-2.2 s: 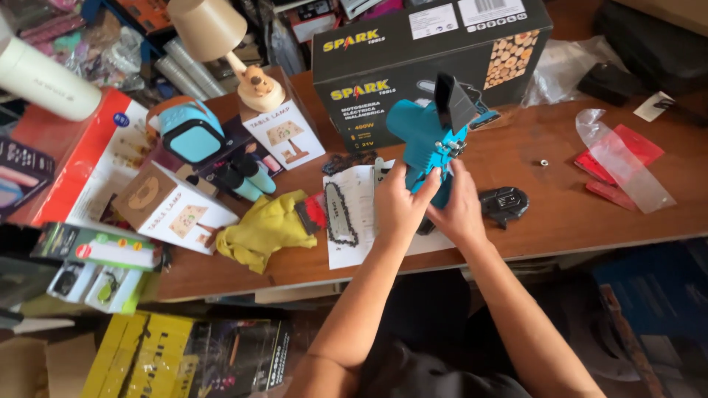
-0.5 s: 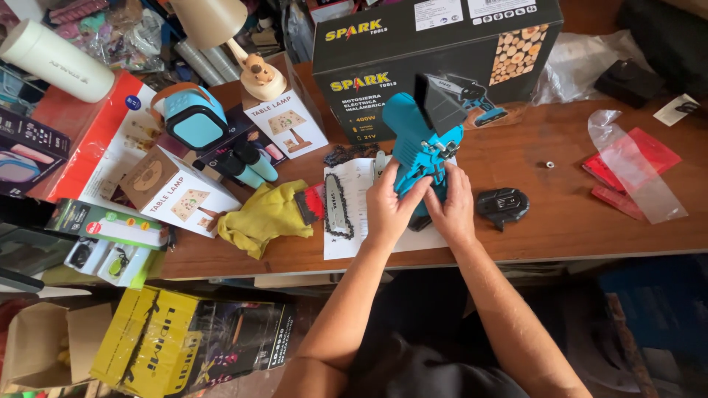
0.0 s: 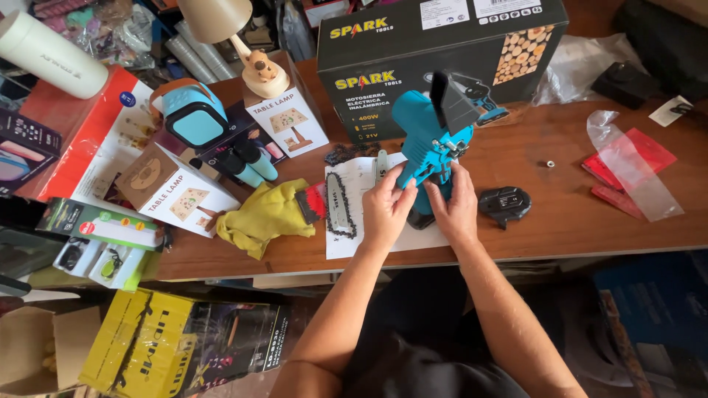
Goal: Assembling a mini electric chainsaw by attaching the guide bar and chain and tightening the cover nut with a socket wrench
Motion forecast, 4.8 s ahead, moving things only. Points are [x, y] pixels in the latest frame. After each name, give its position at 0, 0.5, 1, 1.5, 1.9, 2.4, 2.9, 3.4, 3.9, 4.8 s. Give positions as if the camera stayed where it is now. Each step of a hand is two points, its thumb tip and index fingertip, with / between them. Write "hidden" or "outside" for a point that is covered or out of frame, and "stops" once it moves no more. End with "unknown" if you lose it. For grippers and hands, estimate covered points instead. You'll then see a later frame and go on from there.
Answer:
left hand: [412, 184]/[407, 165] [421, 175]/[417, 163] [407, 188]/[405, 171] [408, 187]/[405, 173] [407, 190]/[405, 177] [408, 191]/[403, 178] [408, 191]/[404, 176] [403, 224]/[405, 212] [399, 236]/[410, 218] [407, 239]/[414, 218]
right hand: [425, 182]/[445, 162] [428, 184]/[445, 163] [420, 186]/[448, 155] [424, 175]/[449, 183] [428, 170]/[454, 186] [420, 181]/[449, 178] [420, 177]/[454, 187] [439, 184]/[446, 174] [442, 180]/[446, 177] [433, 183]/[448, 172]

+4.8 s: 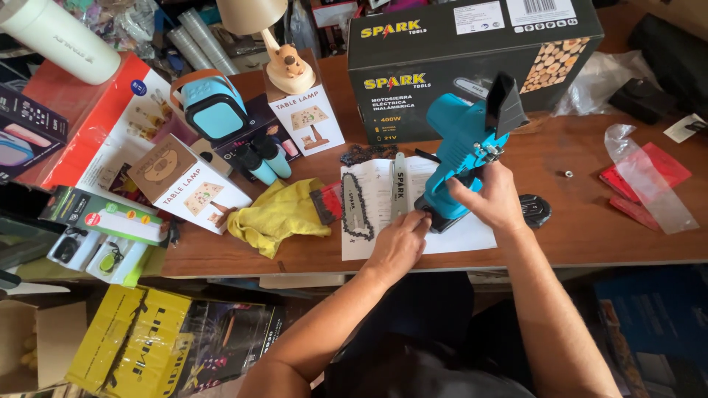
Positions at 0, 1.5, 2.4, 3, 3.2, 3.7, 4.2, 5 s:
teal mini chainsaw body: [465, 145] [470, 147] [468, 152] [477, 155] [479, 156] [486, 167] [475, 164] [465, 156]
left hand: [423, 239]/[430, 218] [423, 242]/[428, 231] [423, 239]/[410, 242] [434, 240]/[428, 235] [435, 221]/[430, 223] [452, 183]/[450, 173] [447, 179]/[444, 158] [438, 166]/[443, 154]
right hand: [456, 184]/[470, 173] [457, 183]/[477, 178] [450, 177]/[477, 175] [455, 179]/[488, 190] [463, 191]/[476, 188] [477, 204]/[484, 192] [485, 207]/[494, 189] [520, 166]/[519, 141]

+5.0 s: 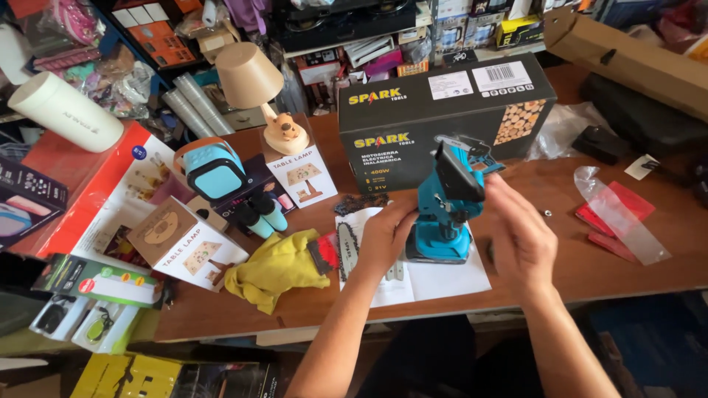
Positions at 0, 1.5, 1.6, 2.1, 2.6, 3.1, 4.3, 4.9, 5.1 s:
left hand: [422, 211]/[426, 200] [399, 220]/[396, 205] [356, 220]/[358, 209] [350, 258]/[352, 248] [354, 256]/[354, 246] [391, 266]/[394, 255] [357, 254]/[359, 244] [394, 239]/[388, 228] [391, 238]/[383, 237]
right hand: [491, 209]/[487, 189] [470, 229]/[471, 216] [470, 238]/[469, 231] [391, 281]/[387, 260] [386, 284]/[382, 270] [391, 291]/[389, 281] [518, 254]/[529, 234] stops

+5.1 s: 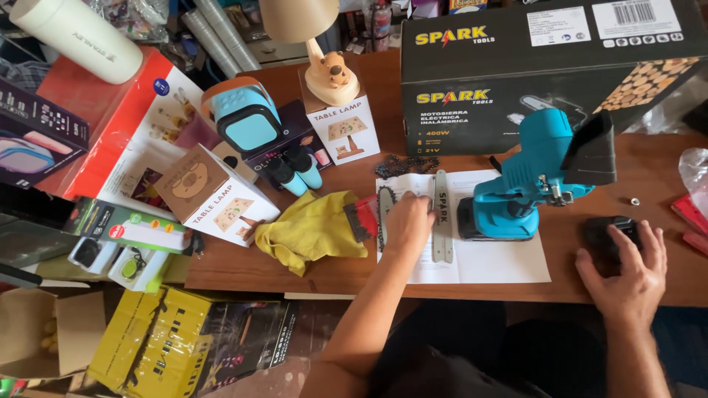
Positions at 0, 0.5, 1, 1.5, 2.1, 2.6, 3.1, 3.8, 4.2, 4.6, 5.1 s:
small thin screwdriver: hidden hidden hidden hidden [358, 196] [337, 196] stops
left hand: [435, 213]/[426, 211] [437, 213]/[423, 210] [433, 213]/[422, 211] [414, 207]/[410, 211] [366, 215]/[359, 208] [358, 230]/[355, 212] [378, 256]/[363, 231] [392, 230]/[380, 225] [390, 222]/[379, 228] [399, 221]/[393, 217] [382, 240]/[374, 227]
right hand: [588, 252]/[614, 229] [586, 253]/[612, 231] [588, 255]/[615, 232] [593, 255]/[623, 232] [414, 303]/[402, 267] [394, 303]/[388, 259] [399, 286]/[395, 247] [387, 284]/[393, 241] [387, 286]/[392, 242] [384, 281]/[400, 232] [407, 262]/[391, 240]

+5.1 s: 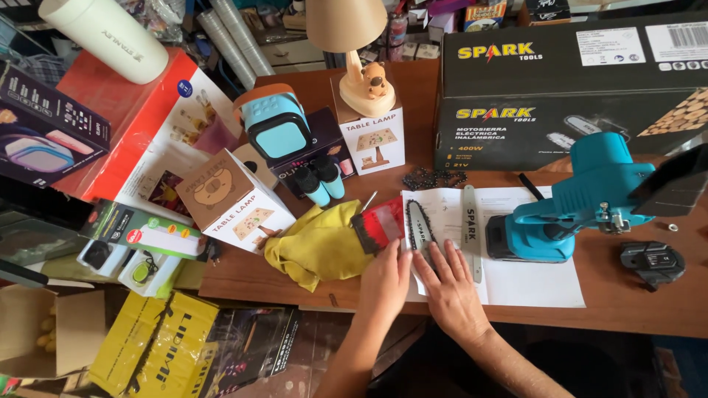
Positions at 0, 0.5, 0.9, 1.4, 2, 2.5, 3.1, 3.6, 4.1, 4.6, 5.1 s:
short guide bar with chain: [419, 235] [419, 235] [419, 235] [441, 226] [459, 226] [454, 229] [432, 235] stops
small red plastic bag with dark edge: [378, 224] [378, 224] [378, 224] [424, 187] [452, 182] [444, 187] [416, 191] [370, 216] stops
left hand: [408, 254]/[398, 240] [402, 267]/[380, 248] [404, 241]/[417, 241] [426, 258]/[428, 240] [451, 266]/[448, 235] [451, 263]/[458, 233] [426, 218]/[424, 210] [436, 234]/[411, 206] [436, 184]/[441, 191] [448, 185]/[436, 182] [441, 188]/[431, 186]
right hand: [433, 278]/[417, 254] [444, 291]/[421, 252] [414, 303]/[420, 255] [456, 265]/[450, 237] [471, 266]/[469, 240] [467, 271]/[464, 243] [413, 303]/[425, 251] [451, 261]/[446, 238] [445, 269]/[444, 256] [445, 272]/[445, 262] [446, 274]/[446, 262]

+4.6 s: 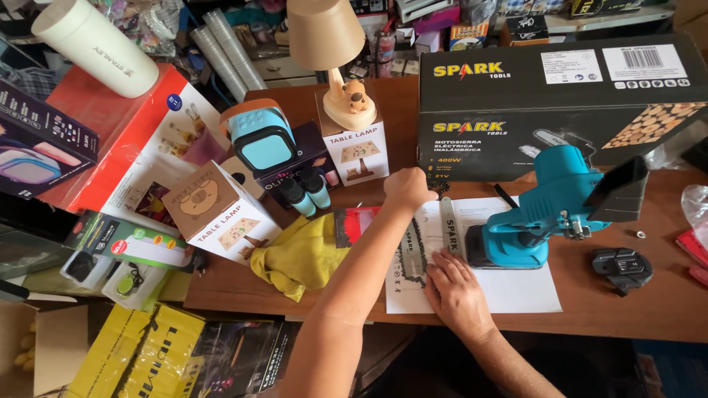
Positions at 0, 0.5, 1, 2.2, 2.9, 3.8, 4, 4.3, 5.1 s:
metal socket wrench: hidden hidden [411, 185] [545, 277] [565, 241] [555, 234] [547, 232] [550, 233] [553, 236]
left hand: [431, 194]/[420, 191] [425, 197]/[416, 195] [405, 171]/[403, 183] [478, 291]/[479, 294] [538, 227]/[529, 193] [529, 216]/[517, 175] stops
right hand: [429, 279]/[429, 269] [429, 280]/[430, 269] [431, 280]/[430, 269] [537, 288]/[506, 272] [574, 253]/[563, 256] [561, 246]/[546, 248] [548, 244]/[526, 248] [552, 244]/[533, 248] [560, 248]/[541, 253]

